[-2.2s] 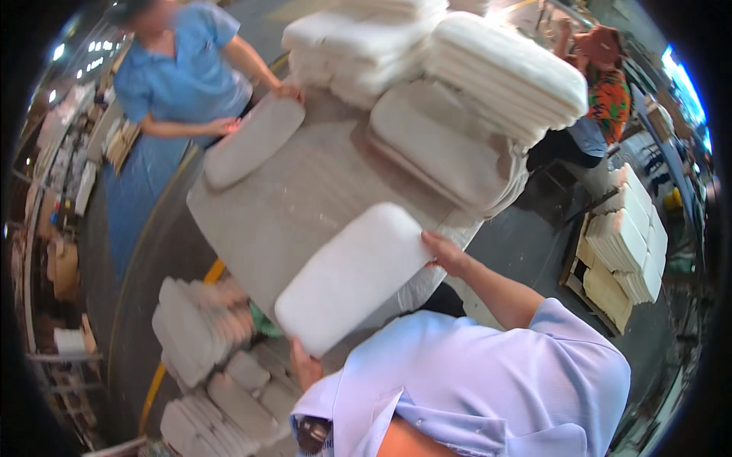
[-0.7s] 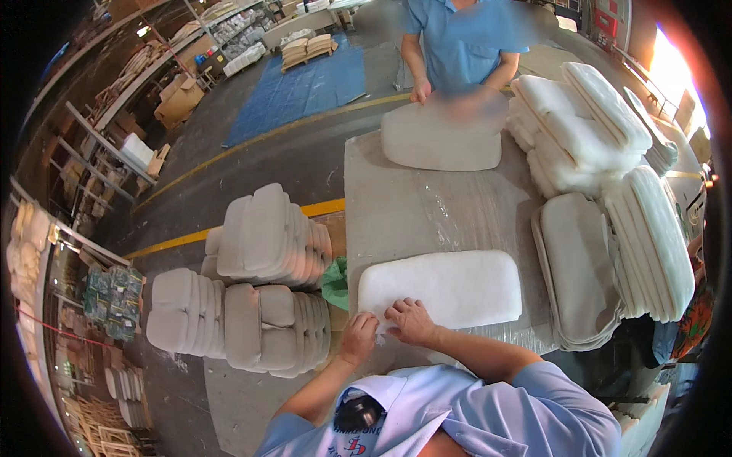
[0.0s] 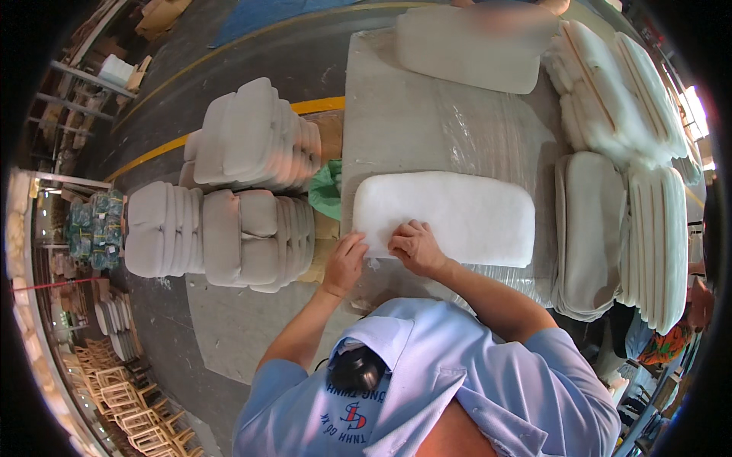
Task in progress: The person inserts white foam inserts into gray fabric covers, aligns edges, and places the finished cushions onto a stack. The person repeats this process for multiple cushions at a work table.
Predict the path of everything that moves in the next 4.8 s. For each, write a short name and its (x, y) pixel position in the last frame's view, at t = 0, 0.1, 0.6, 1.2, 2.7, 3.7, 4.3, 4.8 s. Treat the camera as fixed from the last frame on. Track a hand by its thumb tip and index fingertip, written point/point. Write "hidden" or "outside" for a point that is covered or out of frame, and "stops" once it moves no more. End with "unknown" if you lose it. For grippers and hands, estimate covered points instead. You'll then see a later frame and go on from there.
white foam cushion insert: (444, 217) (443, 217) (472, 215) (481, 222) (476, 273) (506, 297) (520, 307) (538, 310)
left hand: (362, 251)/(366, 246) (362, 253)/(366, 247) (380, 231)/(365, 207) (372, 238)/(356, 215) (409, 282)/(411, 250) (419, 300)/(434, 264) (416, 298)/(436, 264) (410, 286)/(428, 253)
right hand: (392, 251)/(392, 250) (393, 253)/(393, 253) (390, 265)/(387, 258) (522, 237)/(539, 230) (552, 277)/(531, 265) (527, 247)/(529, 238) (557, 251)/(579, 242) (556, 247)/(574, 239)

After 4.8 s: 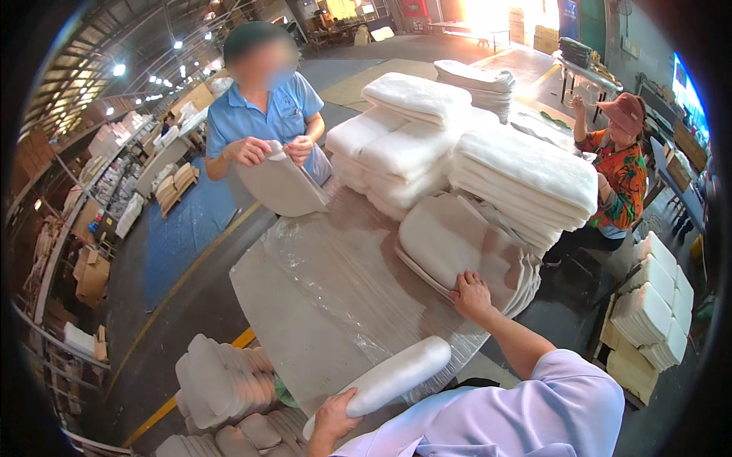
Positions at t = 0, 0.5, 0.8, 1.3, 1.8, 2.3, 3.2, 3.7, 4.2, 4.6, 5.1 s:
white foam cushion insert: (387, 379) (385, 378) (391, 375) (382, 373) (382, 375) (381, 374) (375, 394) stops
gray fabric cushion cover: (460, 246) (460, 246) (460, 246) (460, 246) (460, 246) (460, 249) (379, 369) (347, 330) (323, 328) (294, 349) (287, 355)
left hand: (362, 415)/(355, 389) (363, 411)/(356, 385) (366, 408)/(359, 381) (360, 404)/(349, 374) (360, 407)/(348, 380) (352, 401)/(348, 383) (326, 377)/(325, 355) (260, 351)/(253, 325) (247, 337)/(245, 336) (251, 326)/(251, 331) (252, 324)/(249, 313)
right hand: (451, 294)/(460, 273) (448, 299)/(457, 275) (457, 293)/(464, 272) (453, 290)/(459, 275) (446, 294)/(455, 278) (448, 285)/(451, 278) (355, 356)/(373, 341) (403, 299)/(410, 295) (397, 277)/(408, 286) (362, 304)/(361, 294) (314, 323)/(319, 313)

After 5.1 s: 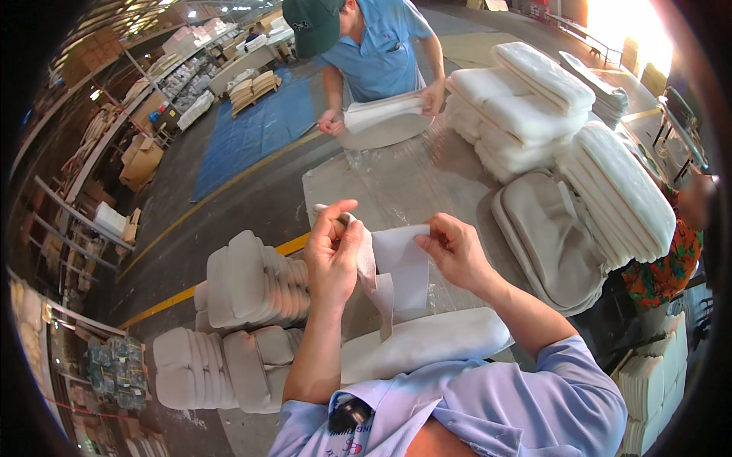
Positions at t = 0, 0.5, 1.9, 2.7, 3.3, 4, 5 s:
gray fabric cushion cover: (389, 270) (380, 246) (413, 298) (434, 302) (365, 252) (416, 255) (520, 272)
left hand: (357, 223)/(357, 210) (332, 216)/(340, 209) (454, 335)/(452, 331) (428, 292)/(449, 283) (312, 193)/(355, 176) (368, 244)/(390, 226) (387, 361)/(395, 339)
right hand: (420, 244)/(428, 235) (406, 255)/(404, 251) (413, 262)/(423, 240) (454, 246)/(448, 233) (407, 296)/(410, 280) (466, 215)/(457, 203) (550, 230)/(536, 215)

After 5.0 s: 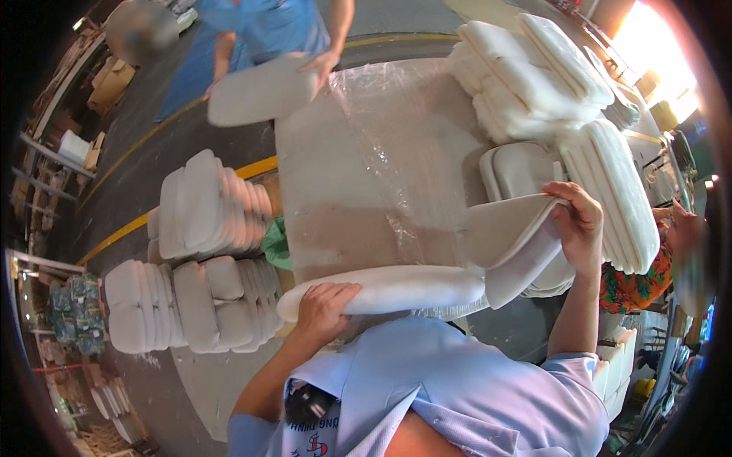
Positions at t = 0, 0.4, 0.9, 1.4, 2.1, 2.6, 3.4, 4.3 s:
white foam cushion insert: (387, 290) (395, 299) (462, 316) stops
gray fabric cushion cover: (512, 242) (505, 238) (512, 225) (505, 219) (444, 311) (424, 276) (386, 282) (355, 288)
left hand: (346, 311)/(358, 288) (374, 309)/(378, 276) (434, 222)/(435, 199) (425, 233)/(453, 218) (366, 280)/(374, 275) (341, 288)/(343, 287) (316, 306)/(326, 295) (311, 302)/(293, 292)
right hand: (558, 209)/(548, 188) (534, 206)/(538, 191) (579, 196)/(576, 186) (572, 197)/(566, 191) (401, 172)/(393, 173) (357, 278)/(365, 275) (314, 291)/(322, 298) (297, 277)/(294, 269)

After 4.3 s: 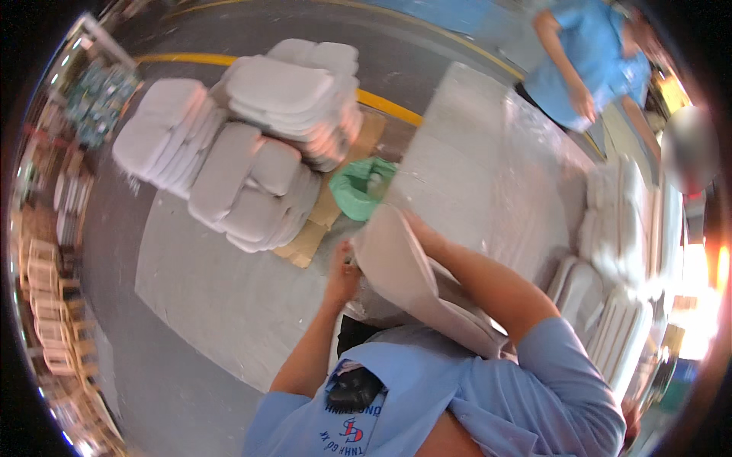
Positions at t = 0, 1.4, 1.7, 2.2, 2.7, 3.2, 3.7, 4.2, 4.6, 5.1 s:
gray fabric cushion cover: (414, 280) (451, 288) (442, 280) (413, 329) (423, 335) (426, 338) (429, 349) (420, 338) (426, 363) (429, 378)
left hand: (361, 261)/(351, 238) (371, 269)/(379, 255) (365, 269)/(371, 260) (343, 274)/(359, 266) (454, 314)/(464, 302) (470, 319)/(467, 311) (479, 306)/(483, 303) (447, 302)/(451, 299) (475, 363)/(479, 366) (467, 371)/(474, 373)
right hand: (375, 232)/(374, 221) (523, 336)/(529, 332) (516, 361)/(525, 355) (474, 395)/(484, 390) (475, 397)/(485, 389) (463, 346)/(455, 331) (445, 368)/(449, 348) (451, 358)/(460, 366) (451, 368)/(467, 374) (447, 387)/(453, 376)

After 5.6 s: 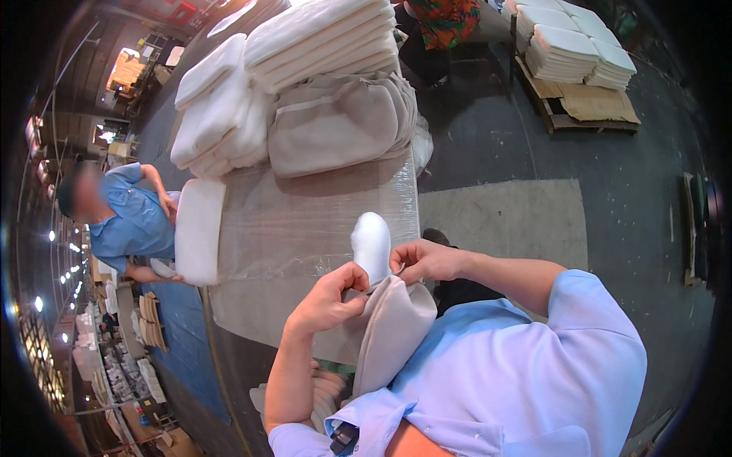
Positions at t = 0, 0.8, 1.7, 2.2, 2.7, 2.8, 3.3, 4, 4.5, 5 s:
white foam cushion insert: (371, 249) (371, 249) (371, 249) (372, 225) (369, 213) (371, 214) hidden hidden hidden hidden
gray fabric cushion cover: (391, 331) (383, 328) (371, 325) (362, 312) (363, 279) (364, 275) (371, 269) (402, 298) stops
left hand: (366, 297)/(366, 284) (377, 268)/(379, 272) (379, 260)/(375, 260) (375, 246)/(370, 239) (369, 220)/(370, 213) (370, 217)/(371, 212) (375, 216)/(382, 223) (419, 252)/(424, 257) (419, 245)/(418, 247) (426, 244)/(426, 251)
right hand: (399, 284)/(395, 277) (396, 280)/(392, 282) (388, 266)/(383, 270) (381, 245)/(383, 242) (372, 213)/(376, 218) (372, 210)/(376, 218) (379, 219)/(381, 231) (418, 251)/(417, 262) (419, 246)/(420, 255) (423, 238)/(413, 248)

